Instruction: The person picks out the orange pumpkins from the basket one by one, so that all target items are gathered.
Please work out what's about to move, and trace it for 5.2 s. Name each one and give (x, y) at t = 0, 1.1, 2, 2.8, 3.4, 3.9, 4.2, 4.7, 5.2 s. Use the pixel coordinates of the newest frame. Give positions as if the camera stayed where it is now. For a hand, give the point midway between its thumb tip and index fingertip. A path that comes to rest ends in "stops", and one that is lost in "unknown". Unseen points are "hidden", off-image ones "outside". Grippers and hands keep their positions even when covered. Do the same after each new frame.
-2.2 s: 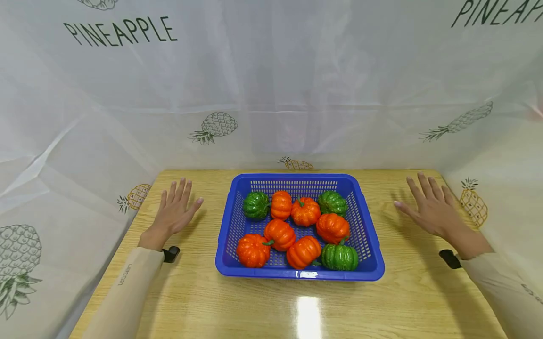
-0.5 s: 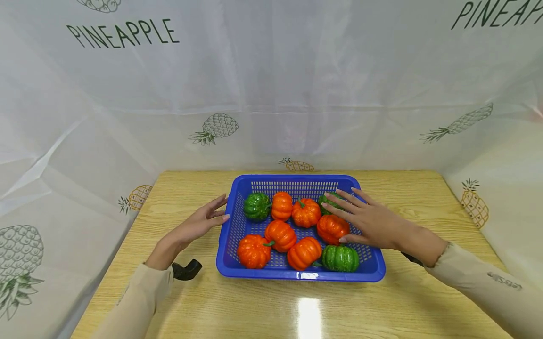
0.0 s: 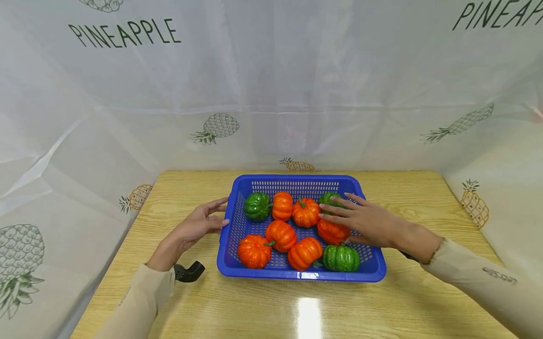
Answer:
orange pumpkin: (333, 230) (334, 221) (378, 182) (387, 191) (381, 193) stops
right hand: (337, 232) (342, 222) (396, 185) (401, 192) (394, 192) (393, 189) (394, 189) (379, 183) (334, 203)

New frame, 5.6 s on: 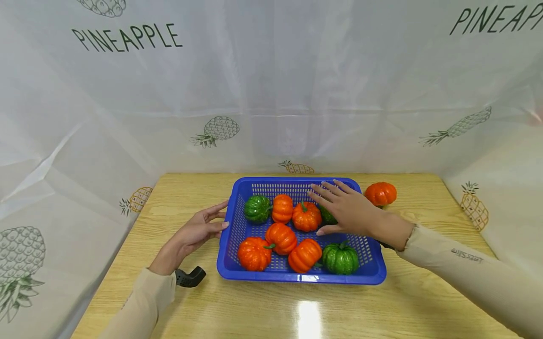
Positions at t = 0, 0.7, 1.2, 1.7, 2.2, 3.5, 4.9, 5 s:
orange pumpkin: (307, 217) (307, 217) (305, 217) (306, 217) (322, 204) (411, 199) stops
right hand: (316, 213) (308, 218) (306, 218) (307, 216) (325, 204) (418, 202) (423, 204) (422, 203)

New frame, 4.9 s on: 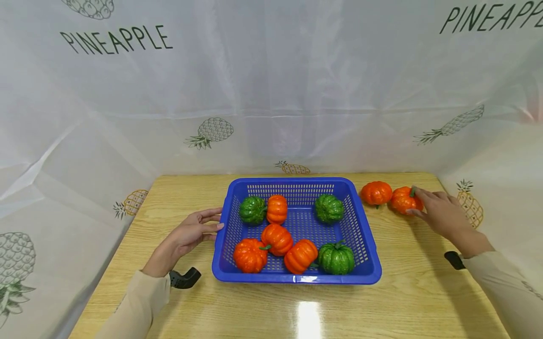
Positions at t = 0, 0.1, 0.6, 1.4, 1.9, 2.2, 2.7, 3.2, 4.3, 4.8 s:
orange pumpkin: (301, 256) (301, 256) (301, 256) (301, 256) (301, 256) (301, 256) (301, 256) (299, 258) (362, 203) (402, 196)
right hand: (418, 202) (418, 202) (416, 199) (362, 203) (316, 225) (303, 239) (296, 251) (299, 258) (369, 205) (414, 197)

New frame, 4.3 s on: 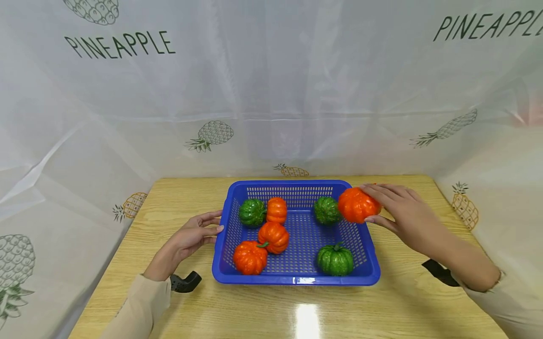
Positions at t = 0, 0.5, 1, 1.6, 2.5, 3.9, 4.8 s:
orange pumpkin: (360, 204) (399, 197) (423, 194) (439, 197) (435, 202) stops
right hand: (367, 206) (410, 198) (433, 193) (451, 194) (448, 200) (446, 198) (336, 203)

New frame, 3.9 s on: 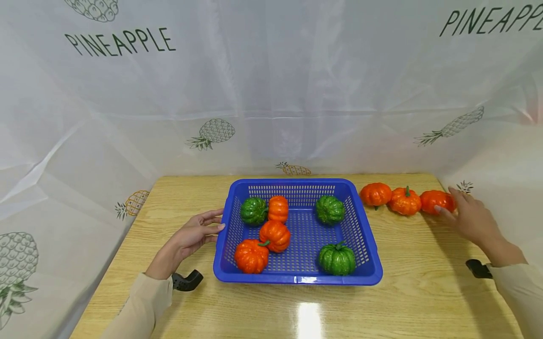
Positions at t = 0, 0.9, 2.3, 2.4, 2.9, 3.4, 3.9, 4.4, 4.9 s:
orange pumpkin: (275, 236) (275, 236) (274, 237) (274, 238) (286, 222) (326, 209) (372, 203) (395, 209) (391, 220)
right hand: (451, 198) (338, 203) (272, 241) (273, 241) (287, 226) (329, 208) (380, 203) (404, 211) (401, 222)

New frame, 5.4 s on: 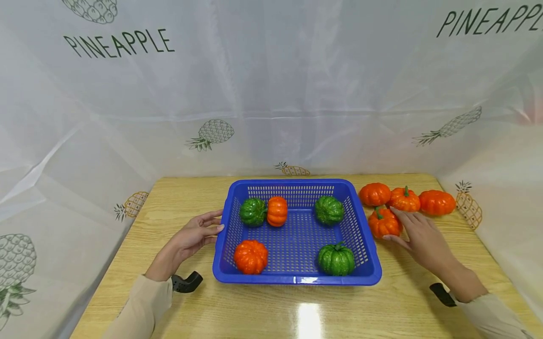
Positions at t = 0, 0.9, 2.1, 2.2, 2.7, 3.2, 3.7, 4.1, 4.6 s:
orange pumpkin: (277, 212) (277, 212) (277, 212) (277, 212) (277, 212) (274, 213) (278, 214) (281, 216) (297, 211)
right hand: (394, 226) (396, 226) (314, 211) (306, 211) (280, 214) (274, 216) (279, 215) (282, 214) (300, 208)

